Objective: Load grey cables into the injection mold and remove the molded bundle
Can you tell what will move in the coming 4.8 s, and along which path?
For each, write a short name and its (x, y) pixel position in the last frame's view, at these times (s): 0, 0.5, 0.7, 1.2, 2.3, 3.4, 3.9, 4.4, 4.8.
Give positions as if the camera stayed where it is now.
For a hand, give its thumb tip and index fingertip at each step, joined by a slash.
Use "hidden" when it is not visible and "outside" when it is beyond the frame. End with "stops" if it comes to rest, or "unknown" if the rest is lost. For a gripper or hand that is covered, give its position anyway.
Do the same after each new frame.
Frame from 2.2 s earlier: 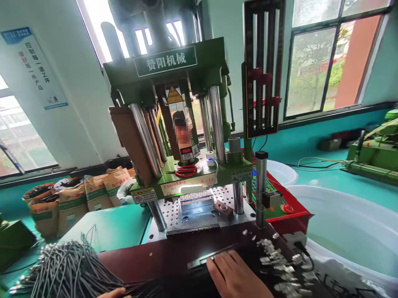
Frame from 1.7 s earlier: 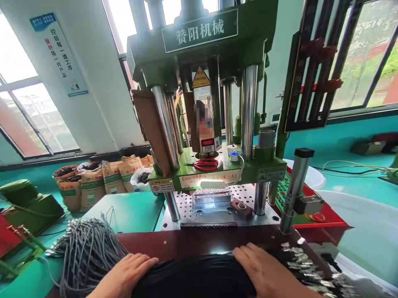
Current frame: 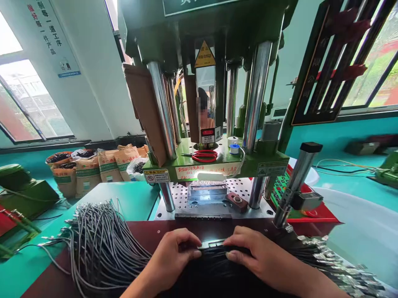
small bunch of grey cables: hidden hidden hidden (212, 252) (210, 246) (210, 230) (269, 279) (248, 266) (217, 248)
left hand: (199, 257)/(201, 252) (200, 292)/(207, 245) (197, 275)/(204, 259) (205, 274)/(205, 266) (198, 251)/(203, 253) (197, 238)/(197, 244) outside (263, 278)/(259, 275) (223, 240)/(223, 244)
right hand: (232, 263)/(225, 252) (242, 280)/(230, 242) (231, 270)/(222, 247) (226, 257)/(226, 262) (222, 248)/(221, 242) (232, 239)/(228, 231) (289, 260)/(270, 252) (228, 219)/(222, 219) (214, 219)/(212, 217)

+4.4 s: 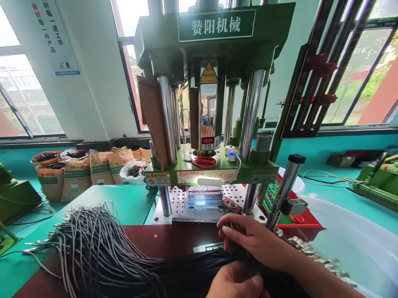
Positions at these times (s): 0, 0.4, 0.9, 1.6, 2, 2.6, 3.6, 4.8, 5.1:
slotted metal fixture bar: (199, 220) (199, 220) (202, 217) (219, 207) (216, 206) (216, 207) (215, 212) (212, 211) (211, 213)
small bunch of grey cables: (244, 263) (215, 248) (198, 231) (211, 221) (211, 222) (207, 227) (208, 228) stops
left hand: (258, 272)/(253, 272) (221, 241)/(220, 245) (208, 225)/(204, 222) (223, 217)/(219, 222) (224, 218)/(221, 226) (211, 217)/(211, 215) (212, 218)/(212, 219) (218, 218)/(216, 225) (218, 220)/(215, 225)
right hand: (227, 220)/(220, 221) (211, 222)/(209, 220) (214, 222)/(207, 222) (222, 200)/(214, 204) (220, 203)/(212, 205) (221, 205)/(214, 206) (220, 207)/(213, 211) (220, 209)/(214, 215) (219, 211)/(213, 217)

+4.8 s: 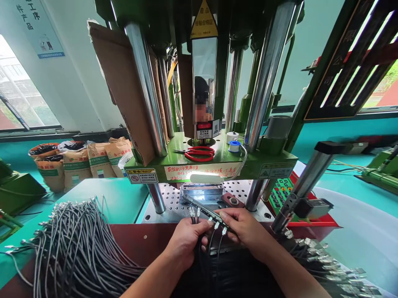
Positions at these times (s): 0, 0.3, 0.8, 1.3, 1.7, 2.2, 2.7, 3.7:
left hand: (215, 222)/(212, 229) (215, 224)/(212, 230) (203, 214)/(201, 219) (206, 217)/(203, 228) (204, 220)/(204, 222) (199, 210)/(196, 213) (203, 214)/(201, 220) (203, 214)/(202, 218)
right hand: (217, 212)/(210, 217) (216, 215)/(210, 219) (220, 210)/(214, 214) (218, 214)/(212, 217) (221, 211)/(216, 214) (223, 209)/(219, 211) (222, 211)/(217, 214) (220, 213)/(214, 217)

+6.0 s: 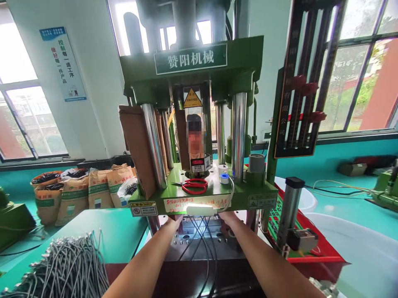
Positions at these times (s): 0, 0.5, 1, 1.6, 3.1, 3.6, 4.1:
small bunch of grey cables: hidden (207, 245) (207, 245) (209, 242) (193, 232) (198, 235) (203, 239)

